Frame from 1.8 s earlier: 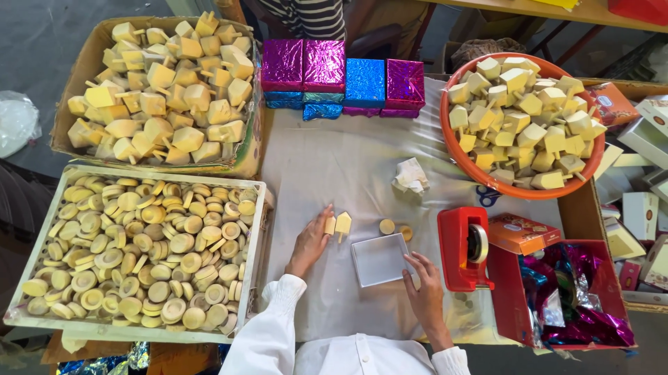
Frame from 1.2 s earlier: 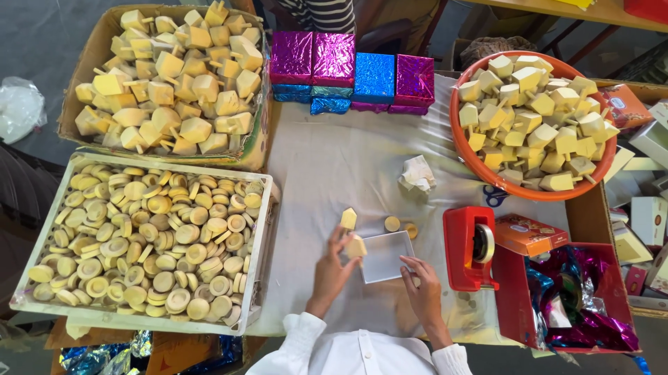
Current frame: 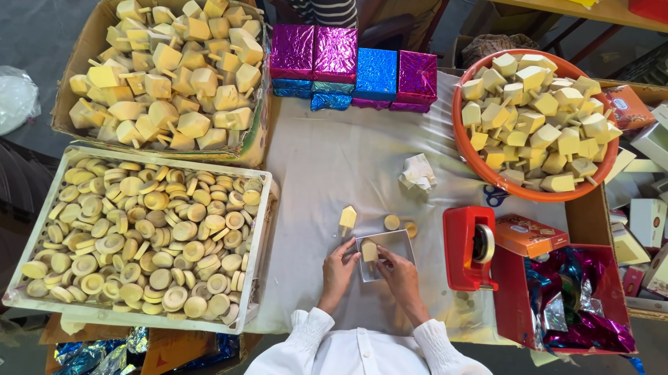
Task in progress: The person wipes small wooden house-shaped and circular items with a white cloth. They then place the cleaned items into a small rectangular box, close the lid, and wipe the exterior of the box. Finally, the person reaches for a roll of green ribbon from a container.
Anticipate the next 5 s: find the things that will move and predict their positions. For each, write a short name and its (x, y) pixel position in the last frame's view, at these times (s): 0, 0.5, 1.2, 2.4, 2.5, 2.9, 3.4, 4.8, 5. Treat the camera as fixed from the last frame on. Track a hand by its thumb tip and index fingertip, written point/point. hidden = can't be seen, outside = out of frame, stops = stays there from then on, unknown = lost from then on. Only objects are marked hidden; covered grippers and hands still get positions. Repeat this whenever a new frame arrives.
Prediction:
wooden house-shaped top: (348, 218) (348, 218) (350, 217) (387, 266) (388, 266) (390, 260) (391, 256) (399, 255) (399, 255)
left hand: (359, 254)/(354, 238) (359, 254)/(354, 237) (348, 227)/(345, 220) (385, 273)/(384, 238) (385, 277)/(389, 240) (377, 250)/(376, 235) (379, 255)/(379, 235) (376, 258)/(375, 245) (376, 258)/(375, 245)
right hand: (375, 263)/(379, 245) (372, 263)/(375, 246) (393, 264)/(390, 250) (389, 278)/(396, 258) (390, 278)/(398, 260) (392, 273)/(403, 257) (410, 256)/(402, 249) (394, 266)/(406, 248) (393, 266)/(406, 248)

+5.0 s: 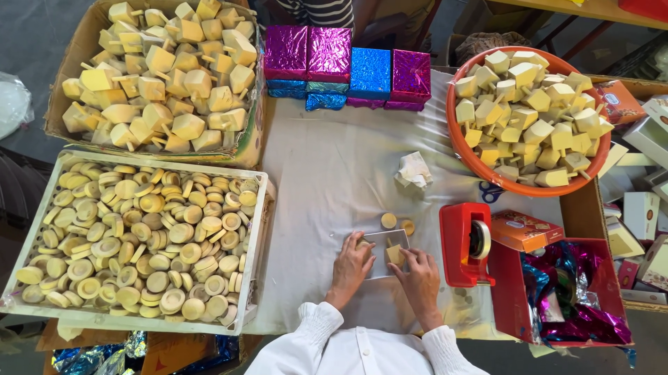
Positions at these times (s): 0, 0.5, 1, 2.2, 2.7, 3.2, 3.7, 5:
round wooden disc: (408, 226) (408, 226) (408, 226) (408, 226) (406, 227) (380, 259) (379, 266) (379, 266)
round wooden disc: (388, 220) (388, 220) (388, 220) (388, 220) (388, 220) (388, 220) (388, 220) (379, 249)
left hand: (373, 258)/(372, 245) (374, 258)/(373, 245) (373, 257)/(373, 245) (370, 262)/(357, 234) (336, 265)/(332, 251) (356, 249)/(351, 233) stops
right hand: (391, 266)/(403, 248) (389, 265)/(396, 242) (394, 264)/(404, 243) (411, 238)/(413, 222) (410, 237)/(407, 222) (382, 267)/(382, 251) (386, 254)/(385, 243) (382, 259)/(380, 252)

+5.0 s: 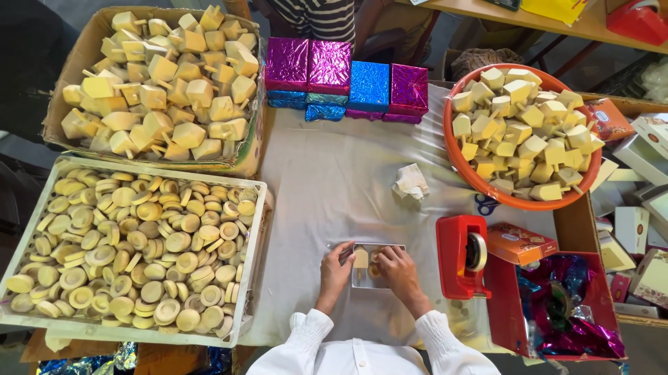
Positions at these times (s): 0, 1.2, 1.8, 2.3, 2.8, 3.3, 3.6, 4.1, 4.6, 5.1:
orange patterned box lid: (520, 243) (520, 243) (520, 243) (524, 242) (495, 245) (384, 257) (379, 259) (378, 263) stops
left hand: (354, 254)/(352, 241) (354, 254)/(353, 241) (355, 254)/(354, 241) (354, 254)/(353, 241) (354, 250)/(349, 241) (353, 258)/(348, 246) (355, 266)/(347, 254) (358, 271)/(346, 260) (356, 275)/(346, 264) (355, 268)/(347, 255)
right hand: (380, 266)/(377, 259) (378, 275)/(377, 269) (508, 257)/(513, 250) (511, 259)/(519, 242) (491, 281)/(507, 268) (397, 289)/(396, 275) (399, 289)/(397, 273) (398, 295)/(397, 277) (399, 294)/(398, 279) (406, 275)/(411, 265)

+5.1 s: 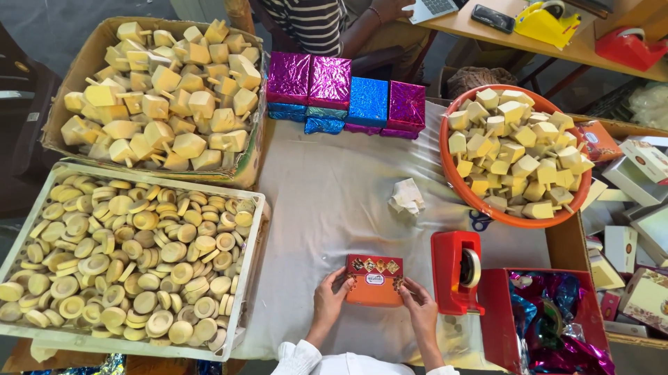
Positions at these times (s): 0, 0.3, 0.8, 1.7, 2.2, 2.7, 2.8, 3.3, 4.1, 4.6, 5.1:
orange patterned box lid: (374, 280) (374, 281) (373, 276) (370, 266) stops
white cloth: (406, 197) (406, 197) (406, 197) (406, 197) (406, 197) (404, 194) (404, 203) (381, 262) (382, 268) (376, 267) (366, 263)
left hand: (353, 280)/(344, 267) (351, 282)/(344, 267) (352, 277)/(344, 265) (361, 291)/(359, 259) (361, 293)/(360, 262) (364, 294)/(363, 262) (363, 295)/(355, 259) (362, 292)/(344, 254) (361, 292)/(346, 255) stops
right hand: (403, 288)/(407, 277) (399, 293)/(405, 282) (398, 284)/(401, 273) (381, 291)/(394, 265) (409, 245)/(421, 230) (407, 203)/(407, 191) (406, 213)/(408, 205) (381, 279)/(381, 267) (378, 283)/(373, 259) (368, 283)/(364, 264) (358, 283)/(356, 258)

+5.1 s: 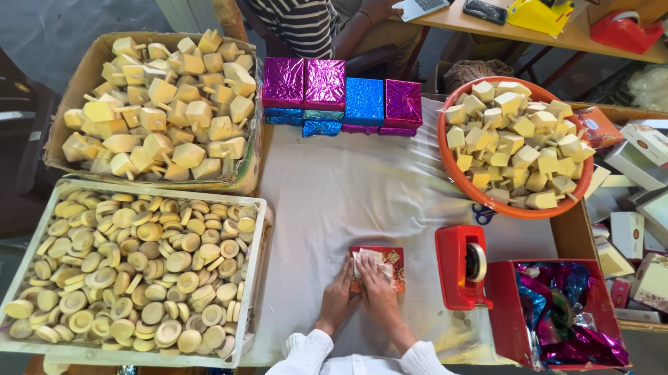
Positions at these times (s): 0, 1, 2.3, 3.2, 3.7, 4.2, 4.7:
white cloth: (372, 264) (394, 256) (379, 250) (370, 266) (368, 277) (372, 273) (390, 252)
right hand: (365, 284)/(361, 259) (387, 269)/(382, 250) (373, 267)/(368, 248) (368, 285)/(358, 263) (365, 296)/(354, 278) (370, 287)/(366, 266) (383, 265)/(381, 245)

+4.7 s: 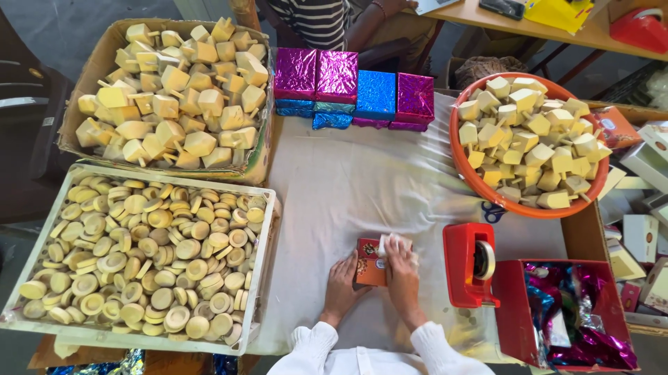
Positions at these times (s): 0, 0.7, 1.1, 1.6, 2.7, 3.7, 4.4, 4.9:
white cloth: (395, 247) (383, 247) (401, 276) (578, 187) (515, 188) stops
left hand: (374, 287)/(354, 249) (374, 287)/(354, 249) (373, 288)/(353, 250) (374, 287)/(352, 250) (382, 292)/(351, 248) (336, 278)/(330, 267) (550, 304)/(563, 287) (534, 289)/(552, 280)
right hand: (387, 259)/(387, 240) (382, 266)/(374, 240) (400, 293)/(391, 273) (556, 201)/(573, 191) (584, 301)/(605, 297) (572, 331)/(571, 322) (537, 324)/(538, 308) (553, 329)/(558, 316)

